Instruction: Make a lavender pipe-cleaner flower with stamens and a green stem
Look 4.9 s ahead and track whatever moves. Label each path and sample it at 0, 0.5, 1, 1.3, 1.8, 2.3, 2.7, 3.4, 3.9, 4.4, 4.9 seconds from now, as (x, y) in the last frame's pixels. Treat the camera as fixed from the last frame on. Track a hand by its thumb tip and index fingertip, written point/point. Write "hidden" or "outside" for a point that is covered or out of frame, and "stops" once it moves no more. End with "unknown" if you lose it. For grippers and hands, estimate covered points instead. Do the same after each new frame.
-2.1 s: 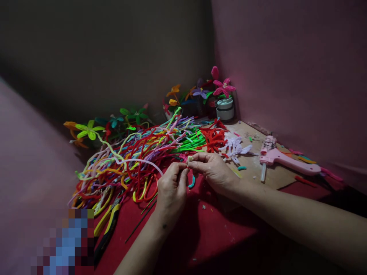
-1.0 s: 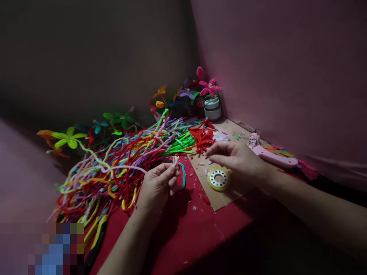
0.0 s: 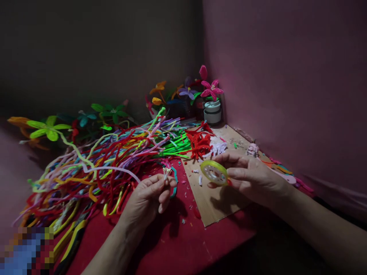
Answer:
white stamen bunch on wire stem: (166, 174) (169, 183) (166, 185) (166, 188) (172, 203) (189, 208) (190, 204) (194, 204) (196, 208) (188, 210) (175, 180)
yellowish clear tape roll: (214, 173) (183, 194) (187, 187) (185, 185) (185, 181) (181, 185) (180, 179) (186, 180) (188, 182) (184, 191) (192, 230)
left hand: (168, 180)/(172, 182) (173, 191)/(175, 191) (170, 194)/(169, 194) (169, 198)/(168, 197) (171, 210)/(170, 214) (183, 214)/(186, 222) (183, 208)/(184, 219) (186, 209)/(189, 215) (187, 212)/(192, 216) (184, 218)/(187, 227) (173, 189)/(175, 195)
right hand: (227, 173)/(217, 162) (200, 182)/(193, 179) (202, 179)/(203, 179) (198, 176)/(201, 177) (206, 173)/(205, 175) (191, 174)/(194, 176) (200, 169)/(197, 174) (198, 170)/(196, 177) (200, 187)/(200, 198) (199, 173)/(198, 179) (189, 189)/(187, 197)

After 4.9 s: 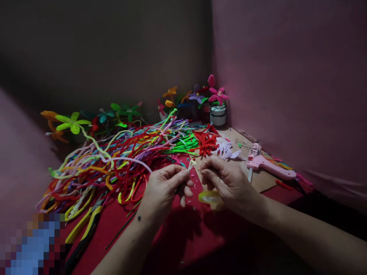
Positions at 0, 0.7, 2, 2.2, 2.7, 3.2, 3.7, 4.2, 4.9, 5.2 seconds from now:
yellowish clear tape roll: (210, 199) (212, 221) (198, 178) (195, 177) (200, 185) (203, 180) (208, 183) (207, 186) (214, 190) (214, 195)
right hand: (205, 171)/(203, 177) (228, 240)/(211, 234) (213, 173)/(207, 167) (215, 184)/(207, 166) (208, 190)/(205, 189) (205, 177)/(206, 181) (208, 180)/(202, 181) (202, 180)/(197, 182) (202, 178)/(197, 182) (199, 181)/(195, 188)

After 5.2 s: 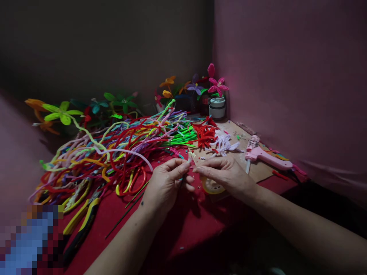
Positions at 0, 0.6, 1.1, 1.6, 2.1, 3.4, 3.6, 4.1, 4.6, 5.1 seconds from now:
white stamen bunch on wire stem: (190, 157) (193, 159) (193, 162) (197, 167) (183, 154) (172, 150) stops
yellowish clear tape roll: (213, 184) (207, 182) (204, 181) (207, 187) (194, 175) (183, 166) stops
left hand: (190, 164)/(189, 166) (194, 167)/(193, 169) (193, 168)/(193, 172) (195, 175)/(193, 182) (181, 160)/(181, 162) (172, 157)/(173, 163) (172, 158)/(173, 161) (170, 160)/(169, 166) (173, 157)/(170, 164) (170, 156)/(170, 166)
right hand: (199, 170)/(195, 177) (193, 164)/(192, 174) (194, 171)/(189, 169) (196, 175)/(192, 172) (183, 159)/(180, 161) (171, 153)/(171, 152) (170, 154)/(169, 154) stops

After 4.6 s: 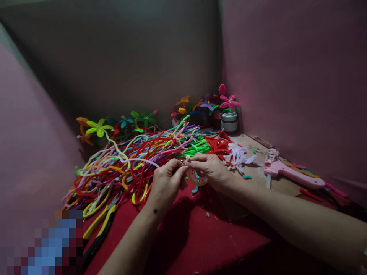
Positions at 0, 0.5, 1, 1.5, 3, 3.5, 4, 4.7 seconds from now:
yellowish clear tape roll: (198, 175) (198, 176) (197, 177) (197, 174) (192, 179) (190, 177) (195, 175) (193, 176)
right hand: (188, 163)/(187, 165) (187, 164)/(185, 165) (187, 165)/(186, 166) (187, 164)/(186, 163) (188, 168)/(186, 165) (188, 171)/(191, 167) (189, 166)/(189, 164) (189, 165)/(186, 162)

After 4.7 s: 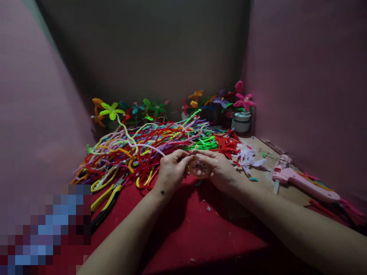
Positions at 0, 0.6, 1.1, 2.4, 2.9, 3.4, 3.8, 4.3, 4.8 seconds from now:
white stamen bunch on wire stem: (193, 154) (195, 152) (197, 150) (198, 151) (197, 150) (197, 151) (200, 149) (199, 150) (196, 151)

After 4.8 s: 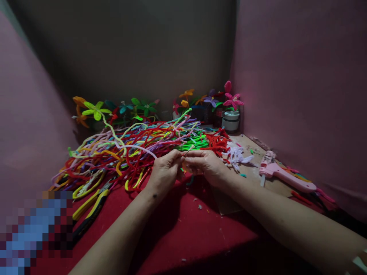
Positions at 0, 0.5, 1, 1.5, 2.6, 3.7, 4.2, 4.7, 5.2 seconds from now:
white stamen bunch on wire stem: (186, 150) (189, 148) (188, 148) (189, 148) (188, 148) (191, 149) (193, 147) stops
yellowish clear tape roll: (192, 167) (194, 166) (194, 167) (194, 164) (188, 163) (200, 164) (203, 162) stops
yellow-handled scissors: (133, 181) (133, 181) (133, 181) (133, 181) (133, 181) (133, 181) (133, 181) (133, 181) (142, 174)
left hand: (187, 159)/(186, 163) (186, 157)/(187, 163) (183, 157)/(185, 162) (188, 158)/(188, 163) (186, 157)/(188, 163) (185, 159)/(186, 166) (173, 157)/(173, 160) (136, 186)/(133, 191) (135, 182)/(134, 185)
right hand: (186, 160)/(182, 157) (187, 157)/(184, 154) (186, 157)/(183, 152) (189, 157)/(186, 155) (186, 156)/(186, 157) (188, 157)/(186, 158) (193, 149)/(193, 151) stops

